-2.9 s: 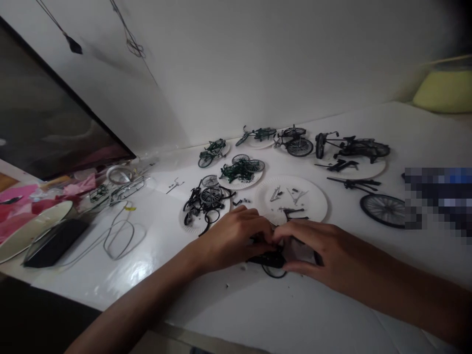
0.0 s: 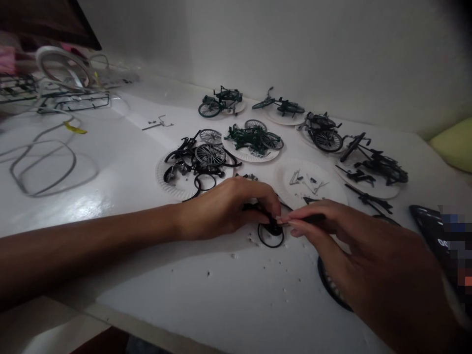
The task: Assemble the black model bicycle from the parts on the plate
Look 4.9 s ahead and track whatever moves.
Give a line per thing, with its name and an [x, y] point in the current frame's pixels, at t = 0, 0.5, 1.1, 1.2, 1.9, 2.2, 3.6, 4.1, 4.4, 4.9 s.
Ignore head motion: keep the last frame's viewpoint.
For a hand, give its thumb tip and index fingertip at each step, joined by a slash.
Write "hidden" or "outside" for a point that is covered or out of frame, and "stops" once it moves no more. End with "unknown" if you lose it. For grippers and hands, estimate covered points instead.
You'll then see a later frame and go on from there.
black model bicycle frame: [268, 220] [266, 223] [272, 221] [278, 222] [290, 216] [294, 233] [305, 229] [303, 227] [303, 226] [297, 229]
small black screwdriver: [307, 218] [295, 213] [378, 183] [374, 199] [374, 208] stops
left hand: [273, 222]/[282, 222] [273, 223]/[280, 221] [264, 238]/[294, 212] [264, 237]/[292, 217] [281, 219]/[301, 203] [291, 235]/[309, 218] [296, 236]/[306, 236] [280, 225]/[286, 228] [276, 222]/[283, 227] [276, 218]/[283, 220]
right hand: [297, 224]/[292, 225] [288, 217]/[296, 234] [372, 181]/[371, 158] [362, 192]/[356, 174] [305, 251]/[308, 208] [324, 244]/[318, 233] [317, 238]/[320, 242] [325, 238]/[324, 240] [329, 242]/[326, 242] [323, 237]/[321, 234]

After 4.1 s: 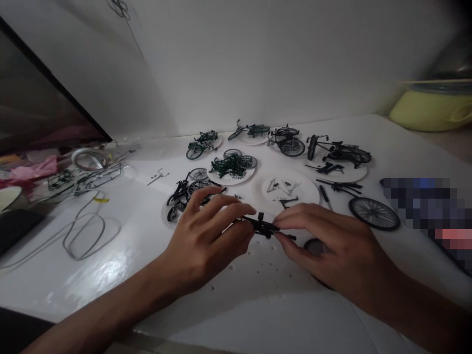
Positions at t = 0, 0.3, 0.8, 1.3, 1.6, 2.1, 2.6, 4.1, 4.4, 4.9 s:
black model bicycle frame: [263, 227] [262, 226] [258, 230] [264, 253] [264, 253] [263, 253] [261, 269] [264, 242] [270, 238] [268, 256]
left hand: [248, 230]/[250, 231] [245, 229]/[247, 231] [243, 226]/[246, 226] [250, 234]/[246, 233] [248, 239]/[245, 234] [249, 234]/[245, 231] [253, 237]/[246, 239] [250, 231]/[247, 230] [241, 243]/[255, 243] [261, 272]/[255, 282]
right hand: [282, 231]/[276, 232] [284, 233]/[279, 233] [282, 230]/[277, 228] [274, 227]/[271, 226] [272, 228]/[266, 226] [275, 233]/[264, 220] [277, 245]/[262, 243] [280, 226]/[273, 220] [279, 245]/[285, 242] [273, 266]/[276, 266]

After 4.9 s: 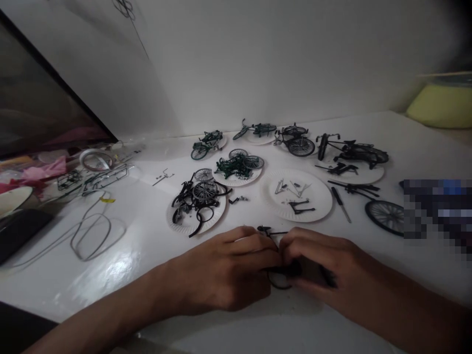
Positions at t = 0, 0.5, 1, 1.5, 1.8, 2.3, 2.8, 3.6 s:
black spoked model wheel: [330, 278] [330, 278] [330, 278] [330, 278] [330, 278] [358, 305] [371, 286] [353, 272]
left hand: [273, 282]/[266, 292] [234, 205]/[239, 201] [240, 215]/[244, 215] [243, 218]/[249, 219] [239, 217]/[244, 213] [244, 219]/[245, 220] [246, 217]/[252, 212] [252, 205]/[255, 203]
right hand: [285, 274]/[288, 274] [317, 240]/[308, 232] [315, 212]/[304, 210] [304, 209]/[300, 213] [312, 200]/[304, 198] [363, 309]/[362, 287] [363, 288]/[368, 275] [340, 270]/[351, 264]

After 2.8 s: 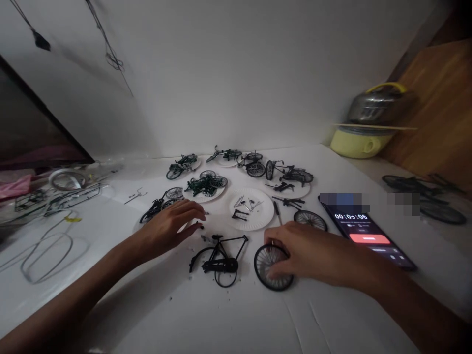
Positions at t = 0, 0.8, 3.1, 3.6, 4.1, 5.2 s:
black spoked model wheel: [274, 266] [268, 260] [263, 254] [268, 257] [274, 260] [251, 244]
left hand: [201, 226]/[207, 222] [210, 216]/[213, 214] unknown
right hand: [274, 271]/[279, 262] [263, 261]/[275, 257] [253, 255]/[274, 254] unknown

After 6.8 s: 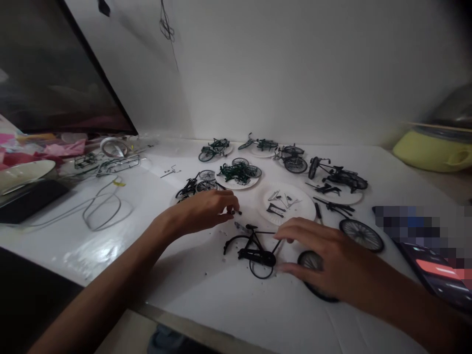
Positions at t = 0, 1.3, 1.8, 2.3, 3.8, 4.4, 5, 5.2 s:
black model bicycle frame: [254, 249] [254, 249] [254, 249] [254, 249] [257, 237] [259, 243] [254, 245] [253, 246]
black spoked model wheel: [319, 274] [304, 326] [234, 306] [237, 286] [241, 247] [243, 249] [238, 247] [238, 250]
left hand: [233, 216]/[238, 213] outside [223, 321]/[232, 318] [227, 303]/[237, 296] [239, 260]/[247, 234] [247, 264]/[248, 235] [247, 281]/[253, 276] [245, 276]/[250, 271]

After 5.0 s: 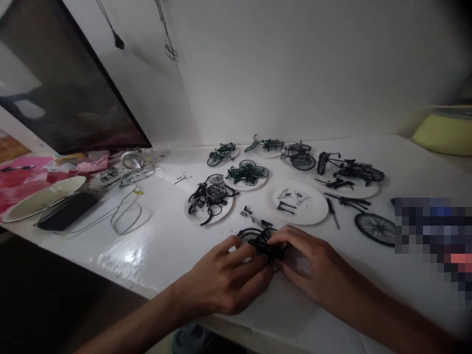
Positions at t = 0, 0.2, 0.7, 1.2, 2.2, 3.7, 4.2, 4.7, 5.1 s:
black spoked model wheel: [251, 245] [251, 248] [253, 257] [253, 260] [255, 258] [251, 256] stops
left hand: [262, 276]/[268, 272] [260, 272]/[264, 268] [255, 267]/[260, 267] [251, 280]/[256, 240] [264, 281]/[267, 242] [236, 201]/[240, 203] [243, 209]/[250, 203] [247, 215]/[252, 214] [250, 194]/[250, 195]
right hand: [282, 255]/[271, 248] [284, 256]/[272, 247] [280, 261]/[268, 250] [278, 260]/[270, 256] [276, 266]/[272, 259] [290, 189]/[282, 191] [298, 192]/[299, 197] [297, 199]/[289, 201] [322, 208]/[326, 210]

